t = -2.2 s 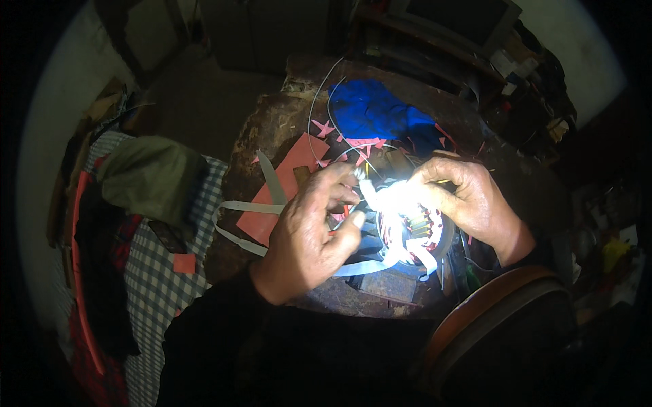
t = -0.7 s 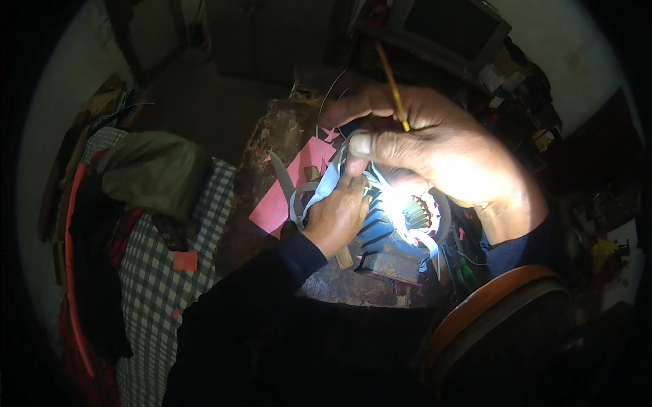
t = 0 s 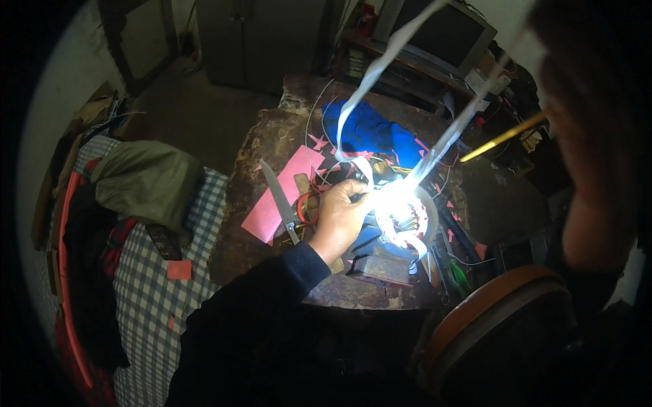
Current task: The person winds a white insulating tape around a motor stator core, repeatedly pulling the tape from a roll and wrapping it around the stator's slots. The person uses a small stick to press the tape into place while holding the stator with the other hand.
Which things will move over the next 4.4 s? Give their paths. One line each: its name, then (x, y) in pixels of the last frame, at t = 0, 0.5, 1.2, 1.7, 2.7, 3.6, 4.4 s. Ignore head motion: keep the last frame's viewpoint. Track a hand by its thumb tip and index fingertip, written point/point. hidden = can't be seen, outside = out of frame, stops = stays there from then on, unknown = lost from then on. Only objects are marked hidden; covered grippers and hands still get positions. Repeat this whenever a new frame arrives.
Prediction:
white insulating tape: (379, 67) (501, 228) (239, 226) (292, 242) (390, 229) (388, 189) (451, 287)
thin yellow stick: (514, 132) (574, 276) (386, 184) (400, 187) (424, 180) (433, 259) hidden
motor stator in metal housing: (399, 222) (395, 223) (395, 228) (400, 236) (398, 226) (397, 224) (414, 227)
left hand: (375, 195)/(372, 193) (344, 174)/(341, 172) (92, 217)/(83, 210) (397, 214)/(386, 182) (389, 185)/(392, 180) (383, 178)/(394, 198) (443, 321)/(466, 300)

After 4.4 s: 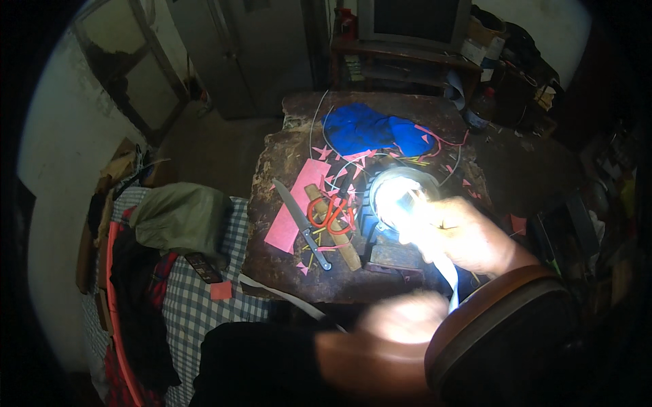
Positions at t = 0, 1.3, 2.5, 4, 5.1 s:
white insulating tape: (444, 267) (370, 220) (363, 194) (437, 254) (442, 309)
thin yellow stick: hidden (388, 130) (413, 159) (457, 253) hidden
left hand: (436, 303)/(451, 278) (391, 235)/(398, 240) (382, 217)/(384, 211) (425, 305)/(435, 282) (431, 268)/(439, 265)
right hand: (410, 236)/(407, 242) (393, 132)/(396, 135) (395, 185)/(391, 174) (432, 259)/(416, 258) (486, 311)/(481, 299)

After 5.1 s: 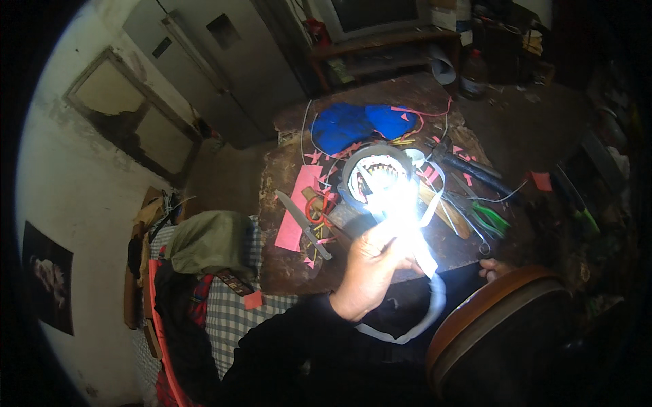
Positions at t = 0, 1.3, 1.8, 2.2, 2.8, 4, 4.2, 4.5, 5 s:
white insulating tape: (433, 280) (215, 187) (248, 204) (254, 209) (277, 195) stops
thin yellow stick: hidden hidden hidden hidden (362, 276) (483, 221) (482, 225) (479, 227) (469, 242)
left hand: (407, 238)/(416, 233) (136, 158)/(145, 137) (172, 184)/(176, 173) (206, 197)/(209, 192) (297, 239)/(302, 221) (358, 228)/(371, 235) (357, 225)/(370, 233) (360, 229)/(371, 235) (361, 232)/(369, 231)
right hand: (488, 277)/(483, 264) (487, 287)/(484, 284) (496, 271)/(497, 271) (430, 293)/(427, 277) (359, 281)/(345, 268) (395, 240)/(401, 231) (394, 243)/(402, 236) (392, 240)/(397, 232) (394, 238)/(378, 226)

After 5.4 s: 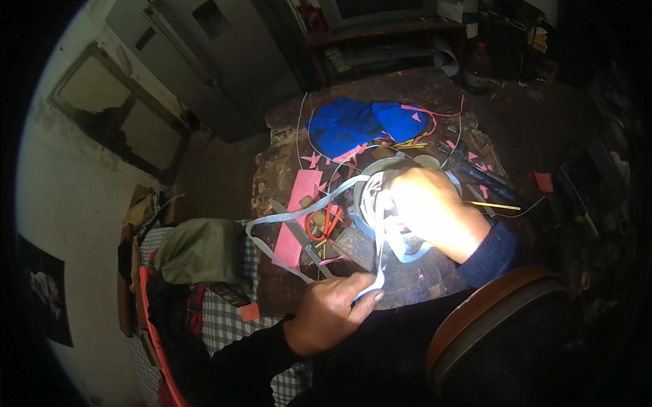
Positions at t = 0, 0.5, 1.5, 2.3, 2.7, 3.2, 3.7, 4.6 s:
thin yellow stick: (484, 205) (471, 206) (480, 198) (482, 196) (485, 199) (480, 201) (467, 199) (412, 105)
left hand: (377, 292)/(374, 281) (386, 294)/(390, 274) (395, 257)/(403, 236) (394, 250)/(398, 234) (395, 251)/(397, 236) (394, 252)/(396, 236) (391, 239)/(393, 233) (381, 244)/(379, 227)
right hand: (399, 210)/(399, 203) (383, 211)/(381, 209) (399, 203)/(404, 202) (397, 211)/(404, 206) (397, 214)/(404, 208) (393, 212)/(399, 208) (389, 208)/(391, 202) (383, 164)/(381, 161)

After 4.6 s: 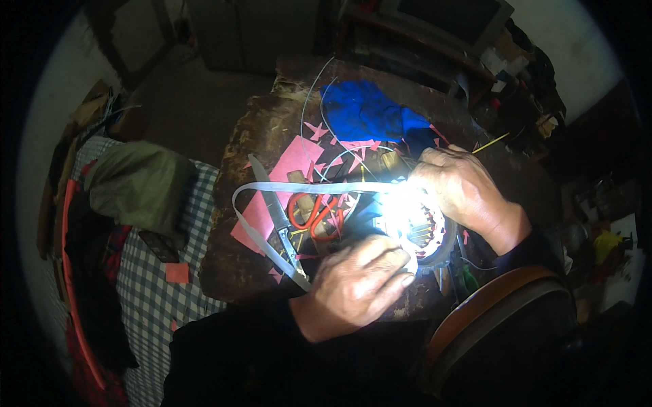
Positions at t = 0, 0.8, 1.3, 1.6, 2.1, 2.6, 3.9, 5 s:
white insulating tape: (275, 187) (339, 199) (310, 196) (320, 166) (414, 87) (512, 144) (240, 216) (317, 204)
thin yellow stick: (481, 149) (419, 233) (374, 175) (385, 101) (567, 181) (612, 223) hidden (422, 181)
motor stator in metal housing: (413, 224) (407, 241) (404, 242) (408, 225) (411, 230) (414, 228) (418, 242) (409, 230)
left hand: (404, 272)/(410, 255) (322, 208)/(324, 208) (330, 277)/(333, 265) (366, 208)/(368, 192) (358, 192)/(360, 196) (383, 185)/(378, 185) (390, 184)/(382, 199) (445, 269)/(448, 265)
right hand: (422, 185)/(419, 179) (392, 243)/(388, 229) (360, 214)/(342, 191) (328, 141)/(306, 109) (599, 72)/(568, 29) (636, 173)/(624, 128) (438, 223)/(451, 217) (405, 201)/(400, 207)

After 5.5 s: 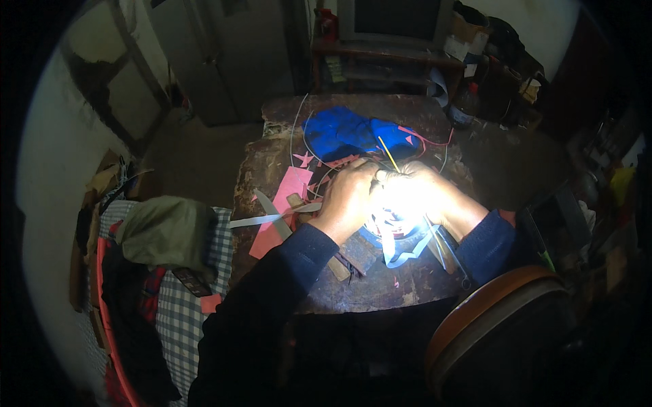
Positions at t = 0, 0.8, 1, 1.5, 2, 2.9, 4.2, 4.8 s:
white insulating tape: (280, 215) (261, 219) (260, 220) (352, 153) (354, 143) (357, 132) (361, 193) (406, 243)
thin yellow stick: (395, 165) (391, 164) (393, 176) (417, 177) (407, 157) (385, 121) (414, 166) (411, 195)
motor stator in metal housing: (393, 216) (390, 215) (388, 215) (388, 213) (390, 212) (393, 211) (378, 217) (387, 208)
left hand: (378, 185)/(376, 171) (366, 186)/(369, 179) (360, 189)/(359, 179) (326, 121)/(335, 137) (295, 275)/(400, 217) (345, 176)/(357, 193) (334, 204)/(342, 220) (431, 313)/(436, 302)
right hand: (380, 172)/(378, 189) (374, 174)/(373, 188) (388, 205)/(388, 214) (396, 184)/(389, 192) (373, 182)/(370, 202) (371, 139)/(377, 152) (403, 161)/(391, 170) (401, 214)/(390, 235)

